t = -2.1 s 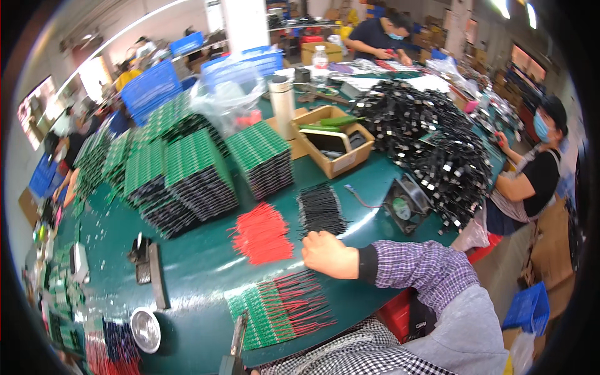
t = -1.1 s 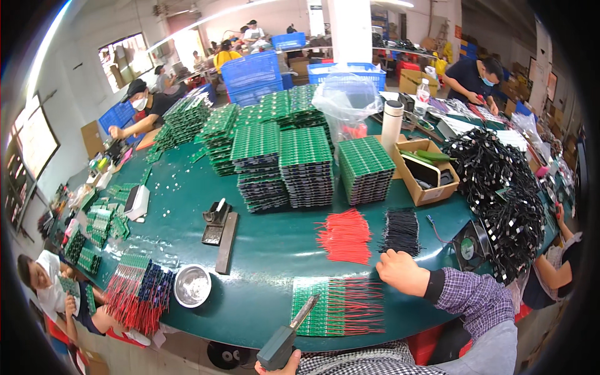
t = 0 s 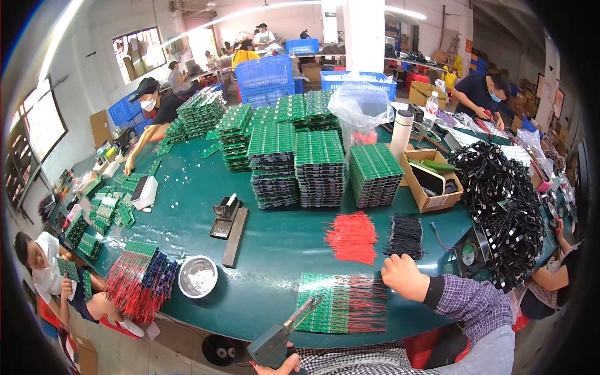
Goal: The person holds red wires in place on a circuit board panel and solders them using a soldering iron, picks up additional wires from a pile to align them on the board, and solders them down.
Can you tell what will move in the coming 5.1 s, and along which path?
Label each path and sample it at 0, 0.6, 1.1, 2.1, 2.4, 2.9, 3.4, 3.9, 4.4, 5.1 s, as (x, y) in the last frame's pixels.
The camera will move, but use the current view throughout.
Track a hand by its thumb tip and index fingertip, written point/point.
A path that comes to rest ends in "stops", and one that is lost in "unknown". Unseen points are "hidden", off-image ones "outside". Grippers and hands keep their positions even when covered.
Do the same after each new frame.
soldering gun with dark green body: (274, 341) (268, 339) (272, 362) (284, 372) (286, 370) (282, 374) outside outside (287, 373) outside
small bunch of black wires: hidden (343, 291) (333, 309) (331, 316) (331, 316) (331, 316) (331, 316) (331, 319) stops
left hand: (297, 355)/(285, 344) (289, 359)/(278, 340) (291, 373)/(271, 360) outside/(286, 371) outside/(292, 369) outside outside/(281, 371) outside/(289, 374) outside/(292, 374) outside
right hand: (395, 279)/(393, 276) (353, 297)/(349, 293) (346, 317)/(339, 309) (344, 325)/(338, 316) (344, 326)/(338, 316) (344, 326)/(338, 316) (344, 325)/(338, 317) (344, 330)/(337, 318) stops

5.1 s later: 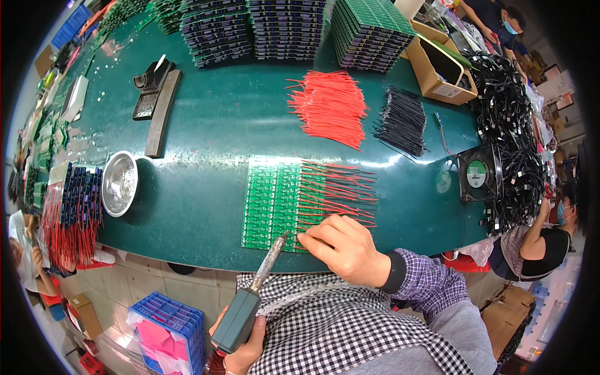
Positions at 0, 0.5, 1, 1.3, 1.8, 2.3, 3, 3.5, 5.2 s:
small bunch of black wires: (297, 235) (297, 238) (297, 238) (297, 238) (297, 243) (297, 243) (296, 243) (296, 249) hidden
left hand: (261, 319)/(247, 306) (264, 319)/(251, 307) (263, 320)/(252, 311) (259, 321)/(250, 315) (260, 325)/(245, 313) (261, 326)/(251, 316) (258, 326)/(248, 319) (259, 326)/(247, 318) (261, 327)/(252, 320)

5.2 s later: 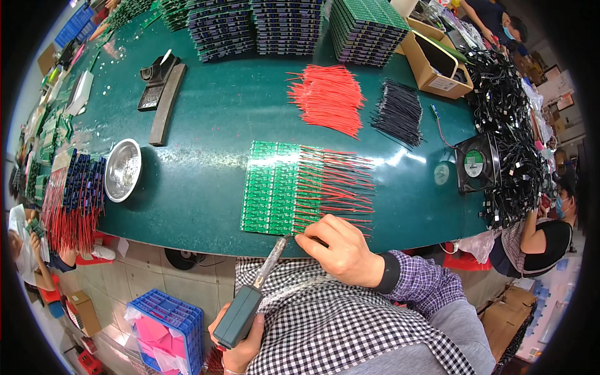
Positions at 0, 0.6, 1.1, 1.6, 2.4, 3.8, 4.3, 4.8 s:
soldering gun with dark green body: (242, 307) (241, 308) (189, 295) (114, 236) (129, 256) (152, 246) (153, 246) (157, 244)
left hand: (258, 317)/(250, 309) (258, 317)/(249, 309) (216, 302)/(192, 288) (140, 238)/(129, 233) (170, 251)/(150, 247) (184, 245)/(174, 238) (182, 244)/(166, 235) (185, 243)/(170, 234)
right hand: (312, 250)/(301, 237) (313, 248)/(301, 236) (314, 249)/(302, 238) (315, 244)/(305, 237) (347, 109)/(346, 103) (336, 100)/(329, 91) (325, 109)/(326, 104) (333, 109)/(326, 100)

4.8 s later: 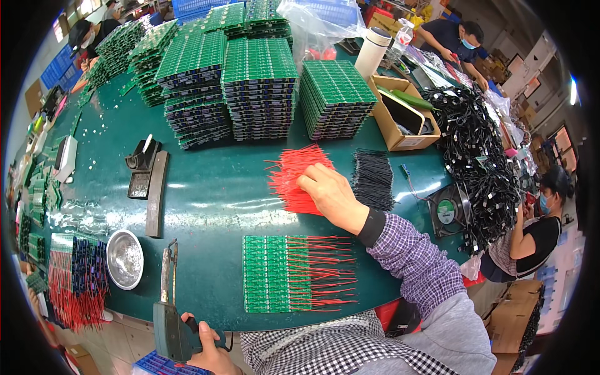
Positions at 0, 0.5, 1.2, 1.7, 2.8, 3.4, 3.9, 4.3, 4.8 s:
soldering gun with dark green body: (170, 324) (172, 325) (186, 316) (222, 308) (228, 307) (229, 304) (226, 309) (227, 311) (229, 314)
small bunch of red wires: (299, 183) (277, 199) (267, 227) (269, 241) hidden (268, 241) (267, 241) (268, 244) (268, 247)
left hand: (196, 323)/(180, 315) (200, 323)/(183, 315) (219, 325)/(194, 308) (242, 319)/(225, 307) (248, 321)/(230, 308) (248, 313)/(233, 308) (244, 320)/(230, 312) (246, 324)/(230, 310) (247, 325)/(230, 312)
right hand: (311, 191)/(303, 184) (294, 212)/(290, 206) (281, 234)/(277, 229) (284, 247)/(274, 239) unknown

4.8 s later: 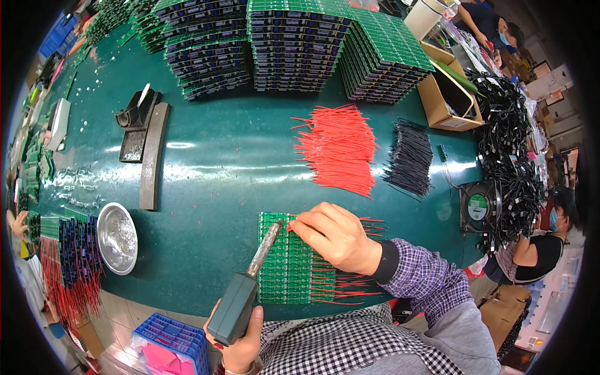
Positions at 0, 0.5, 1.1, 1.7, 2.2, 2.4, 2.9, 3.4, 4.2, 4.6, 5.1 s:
soldering gun with dark green body: (237, 299) (240, 299) (234, 303) (234, 305) (239, 304) (240, 303) (233, 310) (232, 311) (239, 309) (237, 312) (235, 315)
small bunch of red wires: (290, 226) (289, 226) (289, 226) (290, 233) (290, 232) (290, 232) (289, 233) (290, 240) stops
left hand: (257, 312)/(238, 297) (258, 308)/(244, 300) (257, 314)/(240, 303) (257, 316)/(237, 301) (258, 315)/(243, 303) (259, 313)/(245, 306) (256, 319)/(239, 308) (256, 323)/(236, 307) (259, 318)/(244, 312) unknown

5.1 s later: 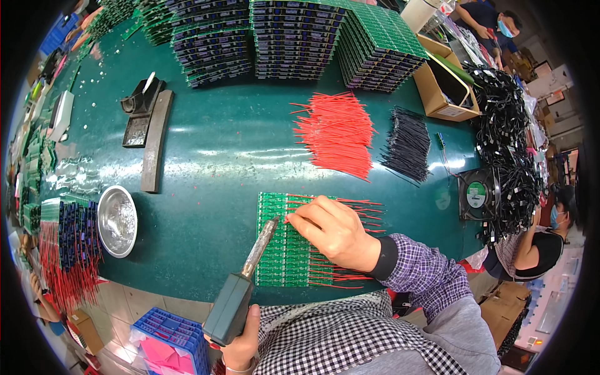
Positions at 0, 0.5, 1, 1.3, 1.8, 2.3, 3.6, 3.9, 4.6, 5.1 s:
soldering gun with dark green body: (232, 300) (233, 302) (237, 300) (238, 299) (233, 303) (231, 307) (234, 308) (233, 311) (239, 309) (232, 314)
small bunch of red wires: (288, 219) (289, 226) (288, 226) (288, 226) (287, 225) (289, 233) stops
left hand: (252, 310)/(235, 298) (254, 310)/(237, 297) (256, 309)/(242, 301) (256, 308)/(243, 300) (252, 312)/(240, 304) (254, 317)/(234, 301) (255, 318)/(239, 306) (255, 319)/(237, 307) (257, 318)/(244, 309) (254, 320)/(237, 311)
right hand: (304, 230)/(295, 216) (307, 238)/(299, 224) (306, 238)/(295, 223) (306, 237)/(295, 222) (305, 238)/(295, 223) (306, 243)/(298, 230) (305, 244)/(297, 231) (307, 248)/(297, 235) stops

